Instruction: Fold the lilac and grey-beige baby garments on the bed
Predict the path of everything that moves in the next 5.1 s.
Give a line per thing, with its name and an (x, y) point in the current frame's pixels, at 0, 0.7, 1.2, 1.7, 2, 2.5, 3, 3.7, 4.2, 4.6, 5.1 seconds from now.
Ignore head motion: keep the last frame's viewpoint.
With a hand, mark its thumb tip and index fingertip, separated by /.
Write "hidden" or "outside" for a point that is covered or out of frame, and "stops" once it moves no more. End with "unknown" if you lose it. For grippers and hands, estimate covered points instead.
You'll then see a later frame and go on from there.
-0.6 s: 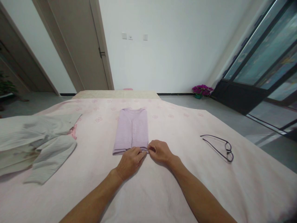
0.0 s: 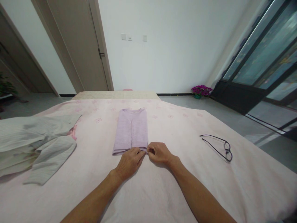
left hand: (143, 157)/(146, 153) (140, 152)/(141, 151) (139, 150)/(139, 151) (140, 150)/(140, 152) (140, 150)/(140, 153) (140, 150)/(140, 153) (141, 151)/(140, 153) (128, 146)/(130, 148) (117, 150)/(116, 150) (123, 150)/(121, 150) (120, 146)/(121, 149)
right hand: (151, 153)/(149, 153) (151, 149)/(150, 150) (151, 149)/(150, 149) (151, 150)/(150, 150) (152, 150)/(148, 150) (152, 153)/(149, 153) (152, 154)/(149, 155) (153, 151)/(148, 151) (152, 151)/(146, 150) stops

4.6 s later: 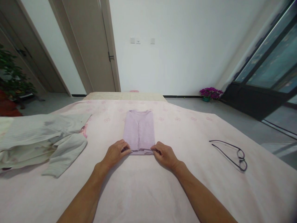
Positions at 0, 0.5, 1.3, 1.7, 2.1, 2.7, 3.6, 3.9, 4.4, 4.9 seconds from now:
lilac baby garment: (139, 131) (139, 131) (139, 132) (139, 132) (139, 132) (138, 137) (138, 133) (138, 132) (138, 133) (138, 141)
left hand: (131, 151)/(129, 151) (128, 146)/(128, 150) (122, 148)/(126, 144) (123, 145)/(127, 143) (124, 144)/(127, 141) (120, 149)/(123, 150) (124, 131)/(124, 134) (125, 135)/(127, 130) (123, 144)/(129, 136) (121, 155)/(129, 146)
right hand: (156, 152)/(152, 151) (158, 150)/(153, 151) (156, 148)/(151, 145) (157, 148)/(151, 144) (155, 147)/(151, 143) (157, 149)/(154, 149) (153, 132)/(154, 130) (154, 134)/(154, 128) (156, 144)/(149, 137) (160, 155)/(149, 145)

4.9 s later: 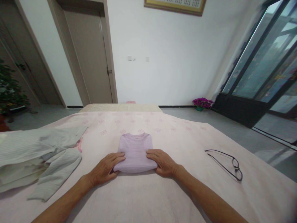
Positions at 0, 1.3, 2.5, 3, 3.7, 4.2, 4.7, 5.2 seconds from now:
lilac baby garment: (135, 154) (134, 146) (134, 147) (131, 146) (134, 147) (155, 120) (162, 124) (161, 124)
left hand: (117, 170)/(126, 159) (122, 140)/(116, 136) (123, 141)/(122, 143) (117, 143)/(116, 144) (123, 145)/(122, 147) (126, 147)/(125, 145) stops
right hand: (157, 168)/(146, 157) (148, 138)/(151, 136) (151, 139)/(151, 136) (135, 157)/(135, 161) (141, 142)/(142, 141) (158, 120)/(160, 118) (165, 123)/(165, 120) (166, 122)/(165, 123)

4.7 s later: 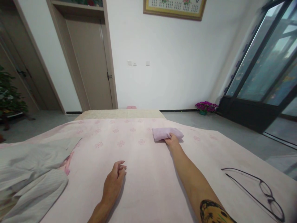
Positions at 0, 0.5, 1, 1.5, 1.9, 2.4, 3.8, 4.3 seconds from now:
grey-beige striped baby shirt: (32, 167) (32, 167) (32, 167) (32, 167) (32, 167) (32, 167) (112, 183) (116, 180)
left hand: (124, 169)/(124, 164) (124, 169)/(124, 164) (124, 171)/(125, 165) (124, 171)/(125, 166) (122, 169)/(123, 164) (64, 156)/(67, 147) (110, 175)/(114, 172) (111, 178)/(115, 165)
right hand: (169, 133)/(169, 129) (170, 131)/(169, 132) (161, 141)/(162, 135) (159, 150)/(160, 141) (156, 157)/(156, 149) (157, 156)/(157, 150) (157, 157)/(154, 155) (143, 174)/(139, 165)

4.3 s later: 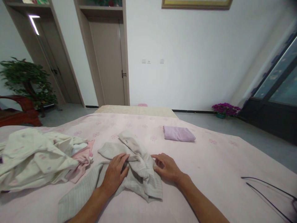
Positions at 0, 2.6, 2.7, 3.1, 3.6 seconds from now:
grey-beige striped baby shirt: (130, 169) (145, 175) (150, 178) (148, 182) (149, 182)
left hand: (127, 166)/(130, 156) (109, 111)/(113, 109) (117, 118)/(117, 115) (119, 144)/(122, 141) (137, 161)/(138, 151)

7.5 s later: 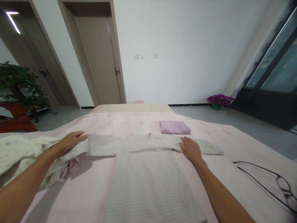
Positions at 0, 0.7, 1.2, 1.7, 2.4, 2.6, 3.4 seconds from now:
left hand: (88, 137)/(83, 139) (116, 142)/(118, 140) (134, 149)/(133, 141) (134, 149)/(132, 141) (135, 149)/(132, 141) (135, 150)/(132, 142) (131, 159)/(130, 149)
right hand: (182, 143)/(182, 138) (182, 143)/(182, 138) (185, 143)/(185, 138) outside/(175, 210) (162, 175)/(157, 166) (160, 156)/(159, 146) (174, 142)/(175, 136)

